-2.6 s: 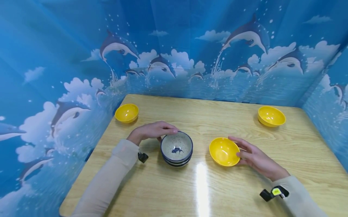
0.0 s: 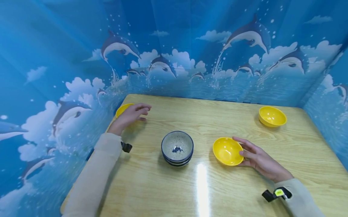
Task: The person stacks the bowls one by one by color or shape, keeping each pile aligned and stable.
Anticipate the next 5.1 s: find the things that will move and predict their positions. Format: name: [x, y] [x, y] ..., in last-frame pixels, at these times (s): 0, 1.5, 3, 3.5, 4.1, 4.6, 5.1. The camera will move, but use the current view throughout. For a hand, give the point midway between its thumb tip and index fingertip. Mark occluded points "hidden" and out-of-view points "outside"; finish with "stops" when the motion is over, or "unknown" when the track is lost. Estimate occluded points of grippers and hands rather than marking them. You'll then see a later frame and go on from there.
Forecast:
yellow plastic bowl: [123, 110] [128, 113] [148, 112] [160, 112] [172, 114] [180, 115] [187, 116]
left hand: [149, 109] [117, 108] [139, 106] [152, 104] [164, 105] [173, 106] [180, 106]

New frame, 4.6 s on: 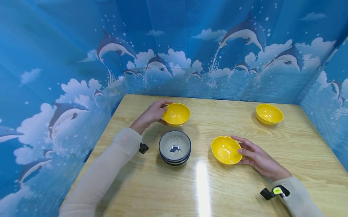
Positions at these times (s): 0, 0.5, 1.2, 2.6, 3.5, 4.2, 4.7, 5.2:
yellow plastic bowl: [176, 115] [183, 115] [195, 118] [219, 129] [229, 136] [227, 144] [227, 146] [227, 148]
left hand: [170, 105] [177, 106] [189, 107] [212, 117] [222, 125] [224, 131] [225, 132] [222, 135]

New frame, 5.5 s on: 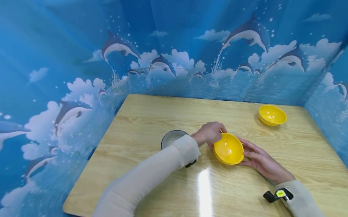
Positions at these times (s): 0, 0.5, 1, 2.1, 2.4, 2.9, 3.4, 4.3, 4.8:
right hand: [239, 144] [240, 144] [240, 145] [241, 145] [241, 145] [246, 142] [261, 136] [286, 126] [292, 123]

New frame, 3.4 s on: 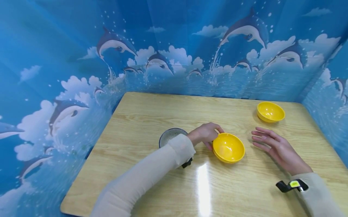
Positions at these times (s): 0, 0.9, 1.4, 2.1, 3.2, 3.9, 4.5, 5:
yellow plastic bowl: [271, 112] [271, 112] [271, 112] [271, 112] [270, 112] [265, 115] [255, 119] [251, 124]
right hand: [259, 133] [284, 123] [290, 120] [291, 114] [282, 112] [275, 114] [266, 116] [261, 119]

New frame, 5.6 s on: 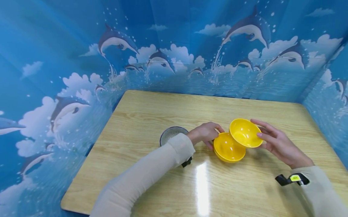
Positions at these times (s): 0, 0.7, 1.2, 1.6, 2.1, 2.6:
yellow plastic bowl: [246, 133] [240, 139] [233, 145] stops
right hand: [254, 127] [245, 130] [239, 133] [238, 135] stops

